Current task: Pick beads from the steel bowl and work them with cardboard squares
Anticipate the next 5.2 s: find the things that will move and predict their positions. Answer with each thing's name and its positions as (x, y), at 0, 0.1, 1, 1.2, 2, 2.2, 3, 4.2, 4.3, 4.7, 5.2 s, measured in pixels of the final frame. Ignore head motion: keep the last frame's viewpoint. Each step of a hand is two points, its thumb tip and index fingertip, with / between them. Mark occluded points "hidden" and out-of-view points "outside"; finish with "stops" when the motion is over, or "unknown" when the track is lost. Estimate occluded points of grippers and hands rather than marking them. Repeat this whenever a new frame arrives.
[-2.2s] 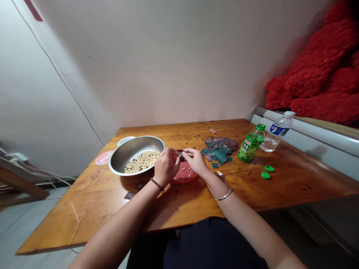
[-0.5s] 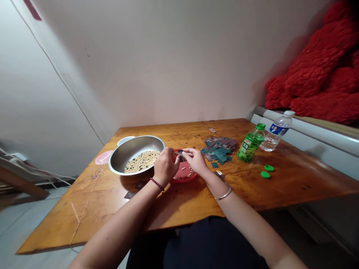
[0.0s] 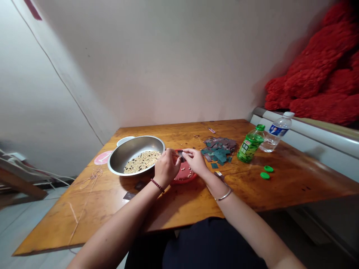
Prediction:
left hand: (179, 157)/(175, 154) (179, 157)/(175, 154) (180, 158)/(175, 155) (180, 158)/(175, 155) (180, 158)/(176, 156) (179, 158)/(175, 155) (174, 152)/(168, 148) (179, 157)/(176, 155) (179, 157)/(176, 155) (181, 159)/(179, 157) (179, 156)/(176, 154)
right hand: (183, 153)/(180, 152) (183, 153)/(181, 151) (183, 153)/(181, 151) (183, 153)/(181, 151) (183, 154)/(180, 152) (182, 154)/(180, 152) (184, 151)/(183, 150) (185, 149)/(186, 150) (185, 149)/(186, 150) (185, 149)/(186, 146) (185, 150)/(185, 150)

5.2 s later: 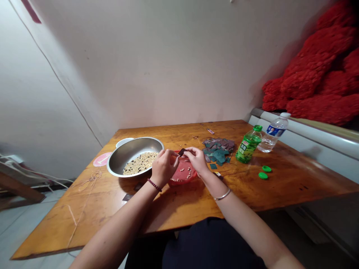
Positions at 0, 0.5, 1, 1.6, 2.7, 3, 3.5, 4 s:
left hand: (178, 158)/(175, 156) (179, 158)/(176, 157) (181, 161)/(180, 159) (179, 160)/(178, 158) (181, 165)/(182, 164) stops

